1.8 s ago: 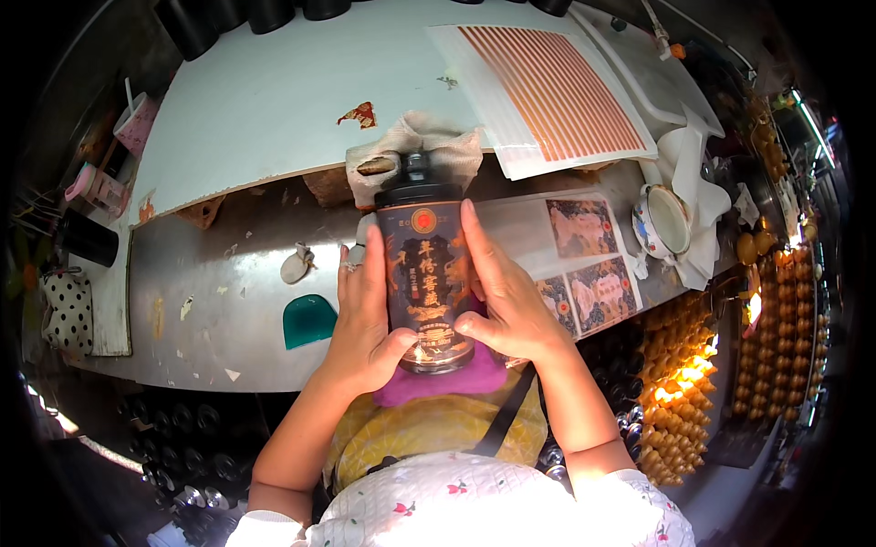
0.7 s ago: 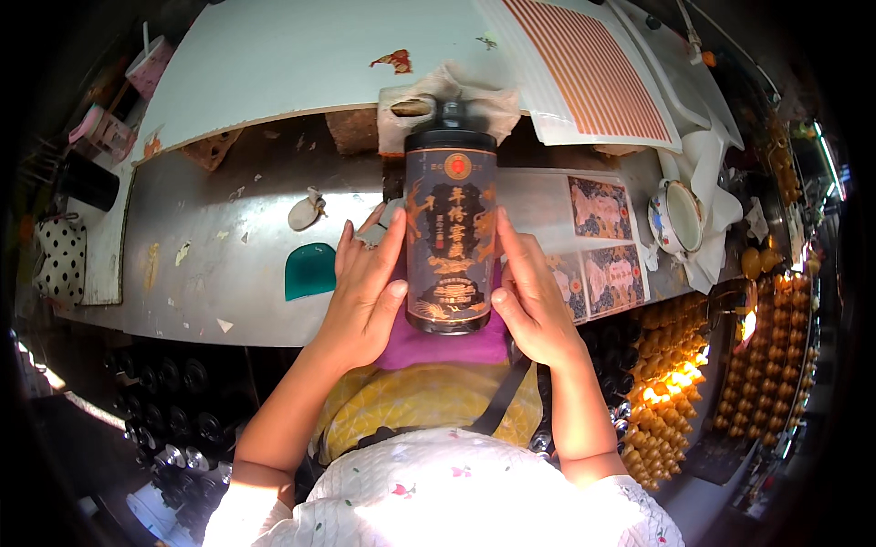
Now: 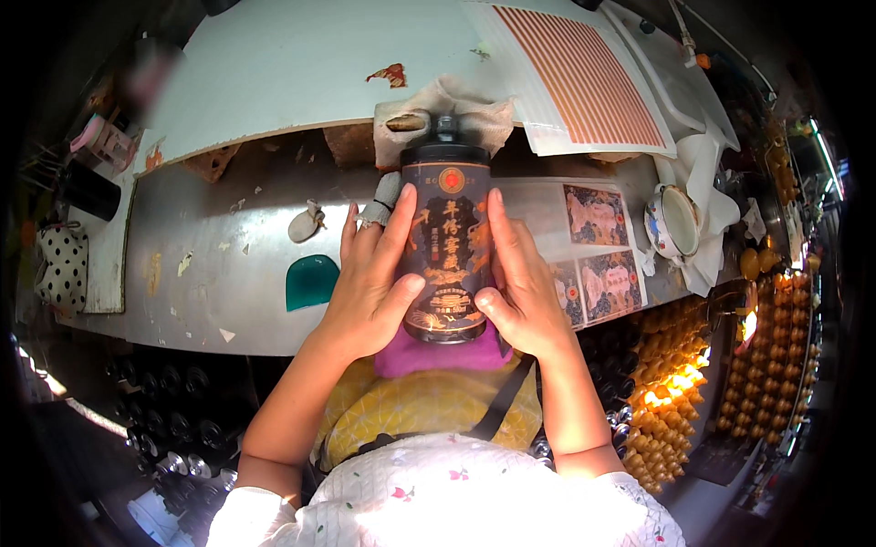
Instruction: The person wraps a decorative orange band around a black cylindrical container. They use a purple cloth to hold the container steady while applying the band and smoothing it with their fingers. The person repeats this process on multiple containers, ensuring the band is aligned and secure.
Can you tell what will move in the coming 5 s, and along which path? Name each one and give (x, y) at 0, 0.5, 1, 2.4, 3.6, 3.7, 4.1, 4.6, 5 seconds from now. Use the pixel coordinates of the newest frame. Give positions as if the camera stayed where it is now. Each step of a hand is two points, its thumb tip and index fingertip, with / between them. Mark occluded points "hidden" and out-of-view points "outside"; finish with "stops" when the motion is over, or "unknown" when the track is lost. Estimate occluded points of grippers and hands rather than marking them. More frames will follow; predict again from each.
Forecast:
green plastic scraper: (311, 282) (311, 282) (311, 282) (322, 295) (349, 256) (369, 248) (388, 230) (409, 205) (379, 213)
blue plastic scraper: hidden hidden hidden (528, 301) (534, 275) (520, 261) (505, 246) (494, 213) (510, 224)
left hand: (427, 278)/(401, 189) (415, 265)/(392, 177) (423, 331)/(381, 203) (313, 301)/(316, 254) (363, 257)/(339, 218) (385, 248)/(361, 204) (402, 223)/(376, 193) (423, 200)/(415, 168) (391, 195)/(375, 176)
right hand: (468, 296)/(498, 193) (454, 302)/(492, 190) (614, 234)/(575, 213) (525, 308)/(549, 277) (523, 276)/(550, 239) (511, 265)/(531, 222) (496, 241)/(517, 202) (496, 197)/(506, 163) (502, 210)/(512, 183)

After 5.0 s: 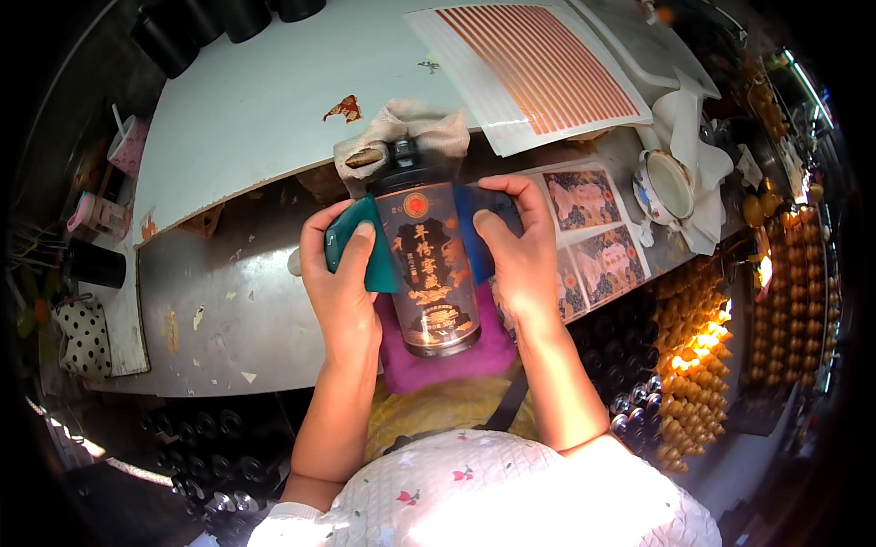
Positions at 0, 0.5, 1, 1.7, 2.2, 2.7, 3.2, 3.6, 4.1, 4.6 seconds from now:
black bottle with ornate label: (426, 257) (426, 257) (430, 255) (432, 264) (431, 251) (426, 254) (416, 253) (404, 257) (398, 262) (420, 261)
green plastic scraper: (359, 246) (353, 368) hidden hidden (333, 310) stops
blue plastic scraper: (489, 230) (483, 178) (437, 342) (446, 341) (452, 341) (457, 384) (476, 342) (615, 222) (622, 141) (683, 106)
orange decal strip: hidden hidden hidden hidden hidden hidden hidden hidden (586, 61) (661, 35)
left hand: (368, 226)/(351, 209) (370, 333)/(362, 305) (432, 346)/(391, 271) (447, 341)/(396, 275) (440, 344)/(395, 272) (425, 343)/(392, 270) (418, 346)/(373, 275) (410, 352)/(334, 257) (435, 349)/(348, 256) (454, 350)/(368, 257)
right hand: (478, 218)/(484, 189) (483, 184)/(489, 152) (461, 344)/(444, 334) (403, 241)/(386, 219) (476, 357)/(463, 343) (483, 393)/(467, 378) (472, 353)/(472, 322) (632, 176)/(623, 173) (633, 106)/(633, 111) (692, 42)/(688, 41)

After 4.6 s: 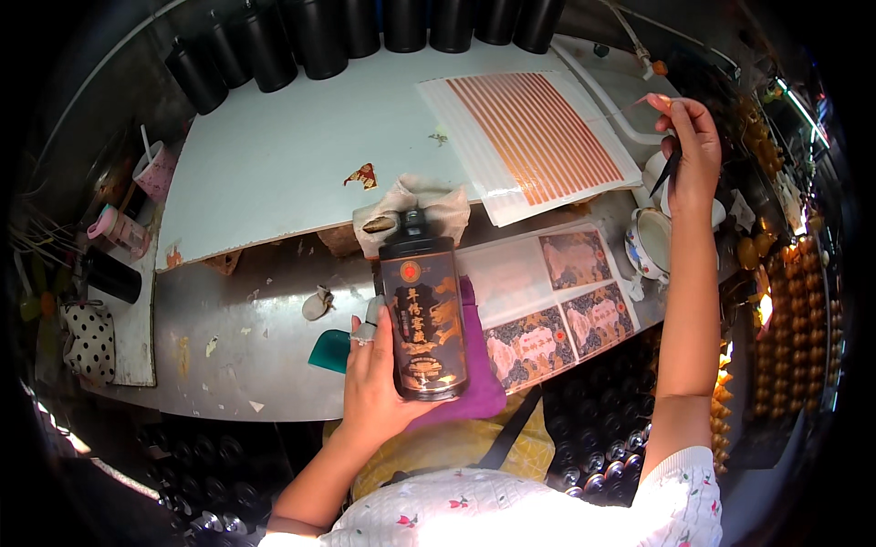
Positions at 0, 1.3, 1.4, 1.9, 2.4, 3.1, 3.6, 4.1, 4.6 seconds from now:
blue plastic scraper: (665, 167) (559, 298) (561, 296) (583, 296) (588, 289) (587, 280) (591, 280) (572, 294) (540, 311)
orange decal strip: (646, 100) (451, 249) (456, 250) (469, 250) (491, 257) (479, 252) (487, 251) (482, 261) (448, 259)
left hand: (450, 396)/(377, 309) (363, 264)/(363, 278) (369, 263)/(367, 274) (372, 258)/(369, 267) (350, 274)/(342, 261) (478, 344)/(389, 259) (471, 344)/(409, 262) (438, 350)/(388, 275) (442, 422)/(384, 316)
right hand: (675, 103)/(671, 102) (550, 232)/(553, 220) (554, 234)/(557, 223) (580, 234)/(585, 220) (586, 231)/(590, 219) (587, 227)/(591, 218) (596, 219)/(598, 212) (575, 229)/(579, 221) (538, 254)/(549, 237)

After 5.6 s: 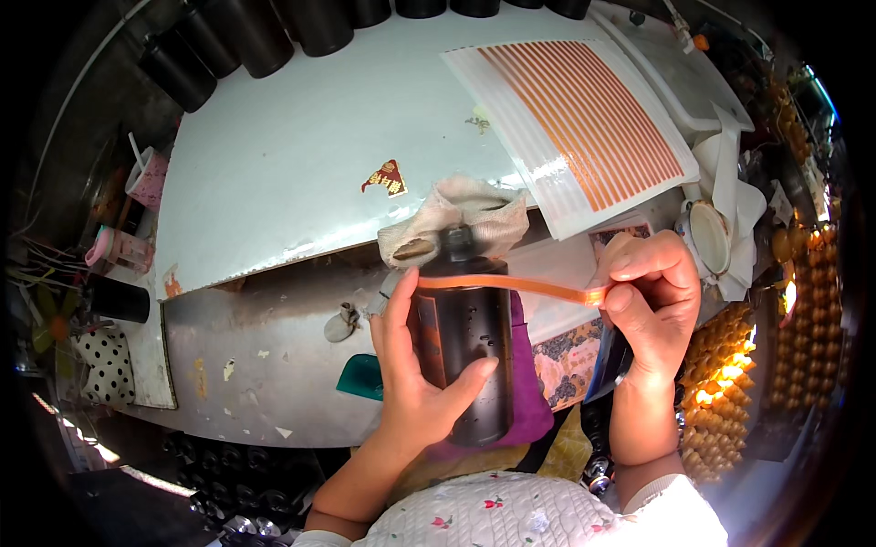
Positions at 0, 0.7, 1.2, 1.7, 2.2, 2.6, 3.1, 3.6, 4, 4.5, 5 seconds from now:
blue plastic scraper: (610, 361) (604, 340) (573, 334) (537, 355) hidden hidden hidden hidden hidden hidden hidden
orange decal strip: (498, 280) (507, 277) (479, 276) (463, 279) (455, 283) (462, 283) (450, 292) (455, 286) (459, 282) (449, 284) (457, 283)
left hand: (488, 362)/(409, 276) (471, 363)/(449, 291) (525, 432)/(514, 354) (474, 414)/(392, 313) (498, 378)/(400, 281) (499, 379)/(409, 283) (502, 375)/(416, 277) (504, 378)/(418, 278) (496, 377)/(398, 279) (471, 379)/(389, 283) (464, 375)/(414, 281)
right hand: (598, 297)/(621, 271) (599, 266)/(607, 251) (562, 259)/(561, 247) (512, 282)/(510, 265) (490, 290)/(493, 268) (489, 292)/(499, 277) (481, 298)/(497, 290) (495, 281)/(509, 280) (523, 267)/(535, 261) (497, 337)/(496, 284) (490, 338)/(489, 287)

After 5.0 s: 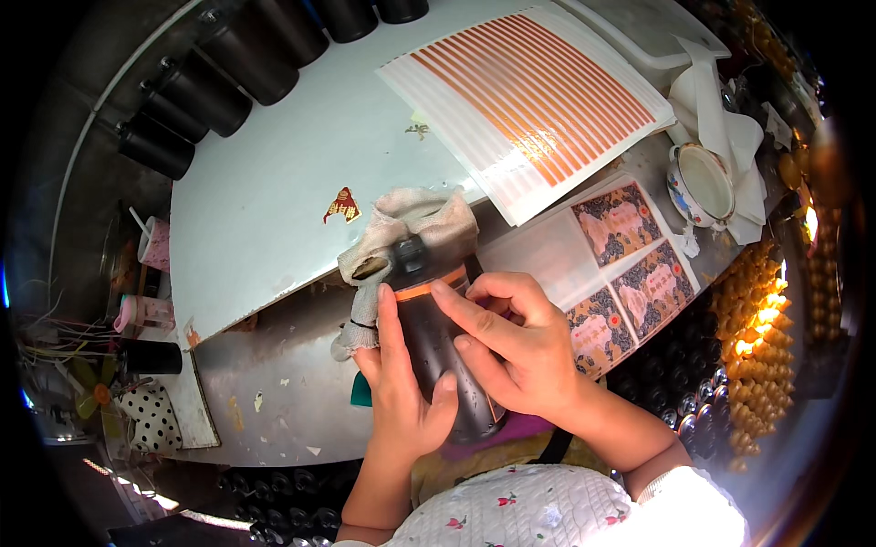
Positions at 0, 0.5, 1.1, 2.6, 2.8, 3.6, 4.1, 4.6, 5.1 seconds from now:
black bottle with ornate label: (442, 351) (444, 349) (438, 340) (440, 338) (436, 339) (444, 344) (438, 334) (433, 339) (452, 333)
blue plastic scraper: hidden hidden (585, 275) (486, 279) (486, 286) (498, 378) (605, 304) (523, 254) (644, 306)
orange decal strip: (426, 289) (429, 286) (419, 282) (411, 278) (409, 277) (422, 273) (417, 273) (409, 265) (421, 250)
orange decal strip: hidden hidden hidden hidden hidden hidden hidden (482, 120) (569, 180)
left hand: (452, 375)/(382, 295) (452, 373)/(390, 295) (510, 428)/(506, 378) (494, 417)/(429, 370) (471, 432)/(395, 364) (442, 361)/(381, 293) (506, 423)/(510, 359) (465, 405)/(399, 368) (481, 405)/(406, 351)
right hand: (467, 336)/(444, 289) (469, 336)/(461, 255) (610, 264)/(591, 246) (485, 282)/(495, 235) (487, 285)/(496, 239) (492, 345)/(493, 355) (603, 245)/(592, 225) (538, 183)/(533, 189) (680, 236)/(675, 253)

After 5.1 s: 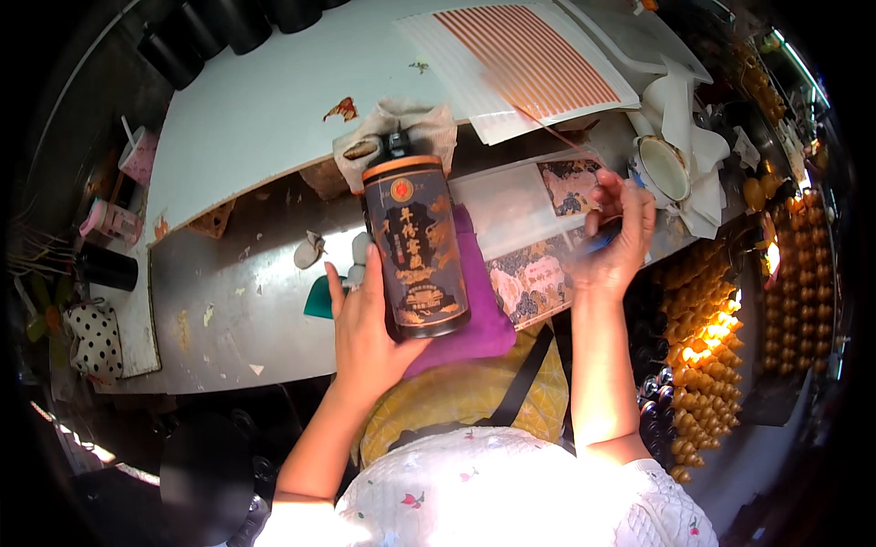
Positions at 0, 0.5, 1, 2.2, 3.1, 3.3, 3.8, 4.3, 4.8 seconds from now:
blue plastic scraper: (597, 241) (587, 304) (564, 394) (576, 353) (587, 345) (591, 340) (595, 339) (593, 344) (584, 350)
orange decal strip: (538, 123) (496, 384) (462, 365) (479, 321) (507, 317) (517, 313) (515, 315) (514, 315) (517, 306)
left hand: (435, 326)/(372, 247) (490, 366)/(489, 327) (356, 363)/(349, 321) (397, 334)/(388, 336) (420, 384)/(412, 361) (495, 400)/(474, 353) (475, 386)/(404, 323) (471, 389)/(402, 326) (497, 364)/(509, 324)
right hand: (631, 181)/(626, 196) (506, 434)/(568, 416) (557, 346)/(598, 349) (566, 297)/(581, 261) (585, 288)/(597, 254) (589, 286)/(600, 253) (595, 282)/(602, 251) (592, 286)/(600, 255) (576, 298)/(584, 266)

